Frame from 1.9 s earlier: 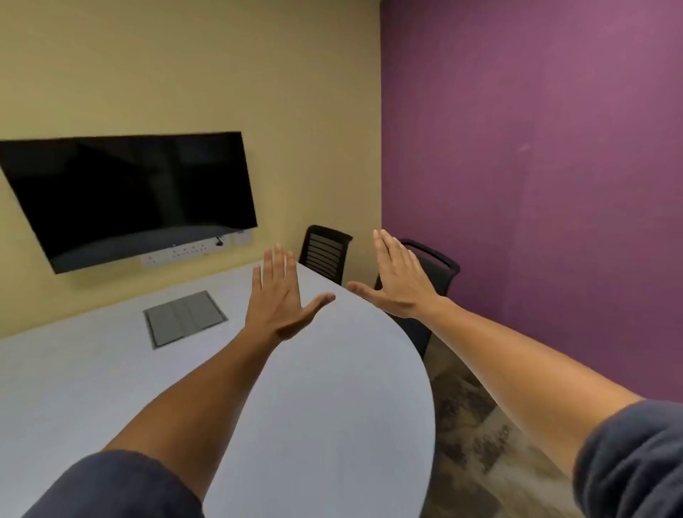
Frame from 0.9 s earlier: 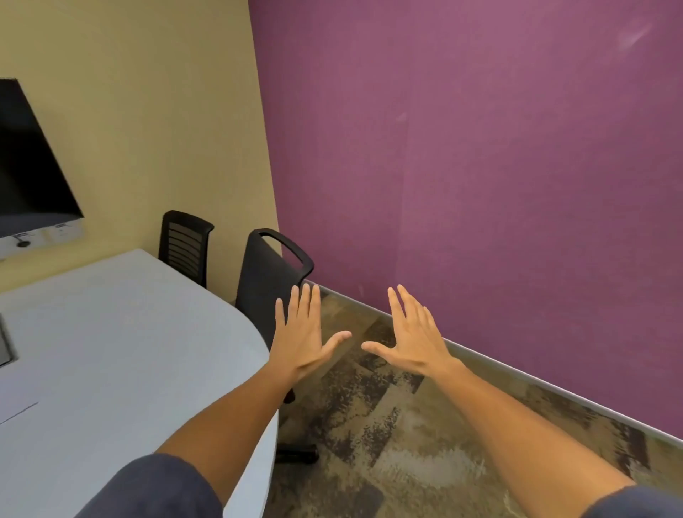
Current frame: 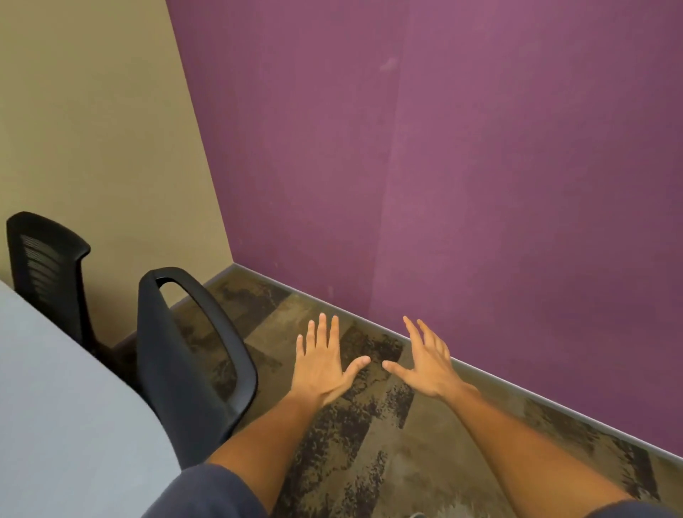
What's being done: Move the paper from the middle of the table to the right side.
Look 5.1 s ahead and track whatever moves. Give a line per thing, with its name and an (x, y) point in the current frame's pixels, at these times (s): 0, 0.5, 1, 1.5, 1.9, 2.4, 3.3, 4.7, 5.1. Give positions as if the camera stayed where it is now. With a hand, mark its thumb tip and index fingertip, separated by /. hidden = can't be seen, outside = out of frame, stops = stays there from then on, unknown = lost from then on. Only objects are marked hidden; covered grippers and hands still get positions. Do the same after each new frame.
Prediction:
left hand: (366, 354)/(331, 315) (343, 271)/(308, 269) (293, 241)/(260, 242) (209, 230)/(167, 238) (154, 235)/(107, 252) (78, 267)/(26, 301) outside outside outside
right hand: (381, 360)/(406, 316) (367, 281)/(370, 255) (301, 251)/(301, 235) (215, 237)/(206, 226) (151, 240)/(128, 236) (40, 226)/(2, 228) outside outside outside

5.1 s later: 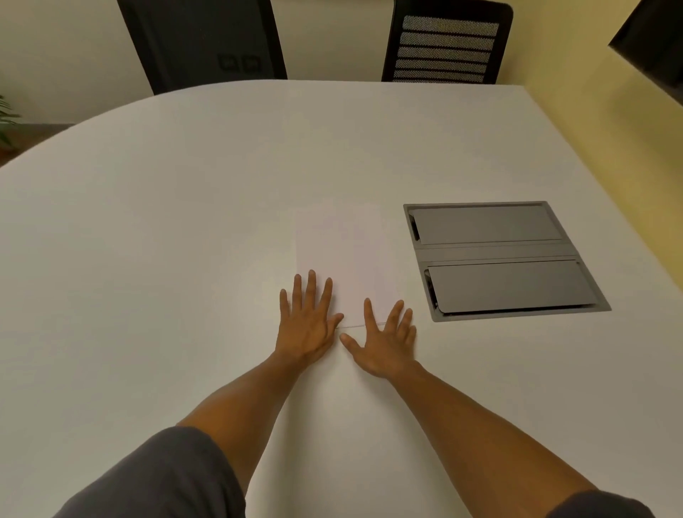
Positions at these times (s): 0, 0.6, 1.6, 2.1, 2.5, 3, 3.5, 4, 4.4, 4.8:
white paper sheet: (344, 264) (341, 264) (354, 272) (432, 311) (529, 423) (573, 513) (546, 509) (537, 497) (539, 496) (571, 455)
left hand: (338, 312)/(325, 279) (332, 317)/(319, 286) (330, 301)/(289, 268) (382, 321)/(372, 336) (515, 461)/(507, 463) outside outside outside outside/(491, 514) (519, 483)/(460, 409)
right hand: (343, 334)/(370, 300) (334, 341)/(363, 299) (392, 310)/(394, 305) (501, 363)/(501, 364) outside/(666, 505) outside outside outside outside (626, 512)/(681, 473)

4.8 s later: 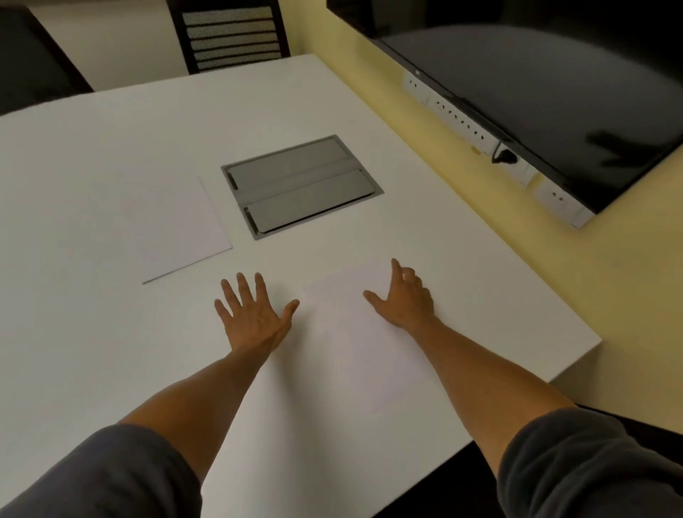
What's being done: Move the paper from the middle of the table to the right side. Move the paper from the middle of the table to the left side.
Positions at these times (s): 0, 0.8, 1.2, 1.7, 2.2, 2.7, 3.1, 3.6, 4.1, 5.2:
white paper sheet: (174, 230) (174, 230) (174, 230) (178, 227) (178, 227) (157, 214) (102, 284) (67, 435) (75, 479) (68, 498)
left hand: (294, 299)/(255, 275) (167, 269)/(134, 243) (166, 272)/(147, 252) (166, 273)/(149, 253) (164, 273)/(149, 255) (70, 244)/(86, 251) (20, 308)/(14, 316) outside outside outside
right hand: (366, 292)/(398, 261) (183, 261)/(214, 226) (180, 259)/(230, 232) (182, 259)/(221, 234) (204, 230)/(221, 221) (185, 242)/(191, 237) (133, 306)/(143, 309) (112, 423)/(127, 425) (113, 469)/(132, 459) (98, 515)/(91, 451)

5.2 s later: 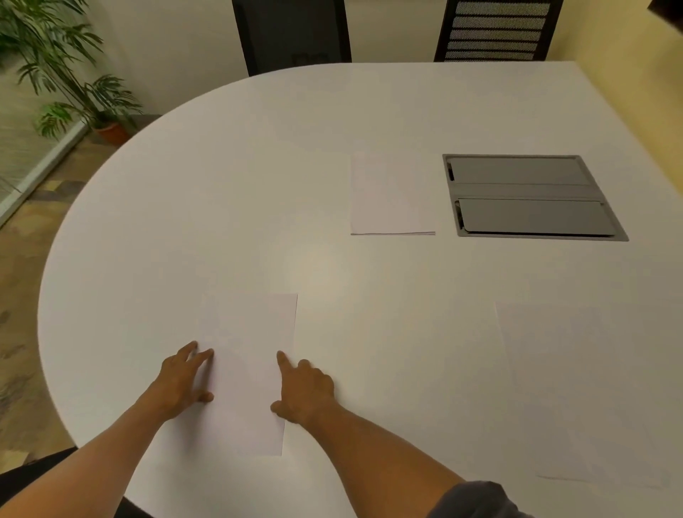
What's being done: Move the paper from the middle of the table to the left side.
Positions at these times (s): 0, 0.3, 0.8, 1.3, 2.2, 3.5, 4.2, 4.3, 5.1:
left hand: (211, 398)/(205, 352) (211, 397)/(207, 351) (252, 385)/(216, 315) (157, 470)/(65, 358) outside outside outside outside outside
right hand: (277, 403)/(284, 350) (277, 402)/(284, 350) (279, 386)/(306, 328) (188, 470)/(229, 359) outside outside outside outside outside

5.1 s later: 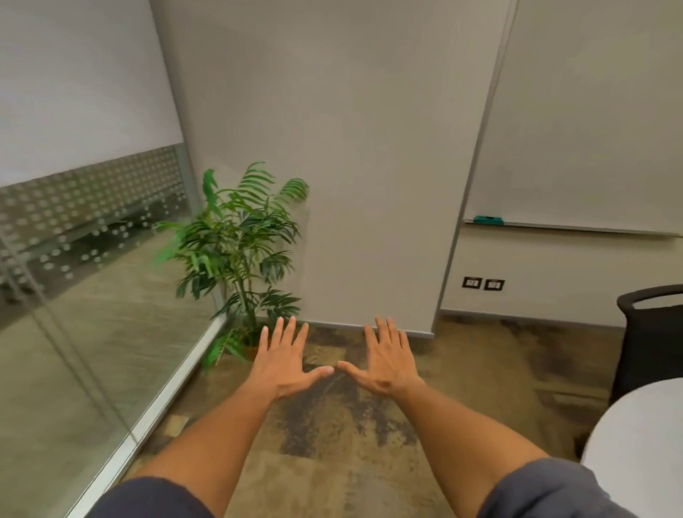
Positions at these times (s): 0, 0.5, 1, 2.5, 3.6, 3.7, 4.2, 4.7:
left hand: (333, 365)/(304, 320) (385, 278)/(374, 248) (454, 243)/(441, 222) (664, 216)/(680, 202) outside outside outside outside
right hand: (339, 359)/(368, 319) (392, 277)/(419, 265) (455, 241)/(479, 234) outside outside outside outside outside

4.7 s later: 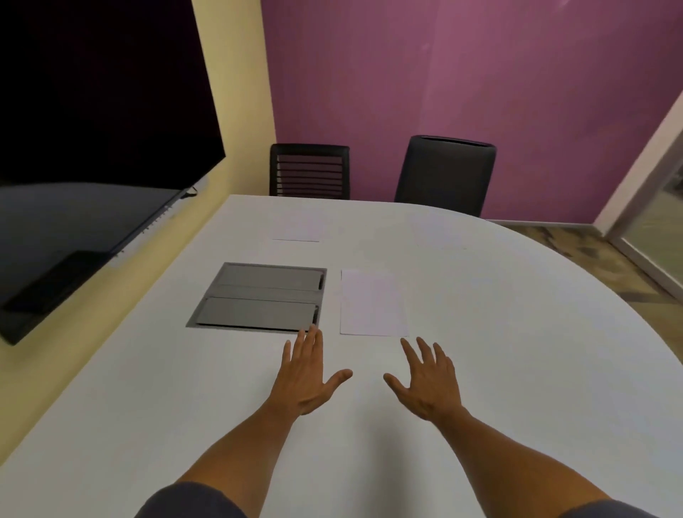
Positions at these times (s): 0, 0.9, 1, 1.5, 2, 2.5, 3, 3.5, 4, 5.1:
white paper sheet: (371, 301) (371, 301) (371, 301) (367, 299) (370, 299) (330, 307) (244, 375) (189, 454) (192, 463) (222, 448)
left hand: (346, 369)/(317, 327) (363, 338)/(350, 313) (364, 342)/(351, 319) (364, 344)/(350, 322) (363, 340)/(347, 312) (301, 306)/(299, 312) (214, 374)/(208, 377) (145, 455)/(140, 456) (148, 465)/(137, 466) (269, 356)/(244, 330)
right hand: (387, 372)/(406, 338) (370, 340)/(395, 325) (369, 339)/(394, 324) (373, 320)/(396, 304) (396, 319)/(396, 314) (355, 343)/(356, 336) (274, 400)/(276, 412) (230, 474)/(238, 483) (230, 490)/(236, 501) (298, 373)/(322, 338)

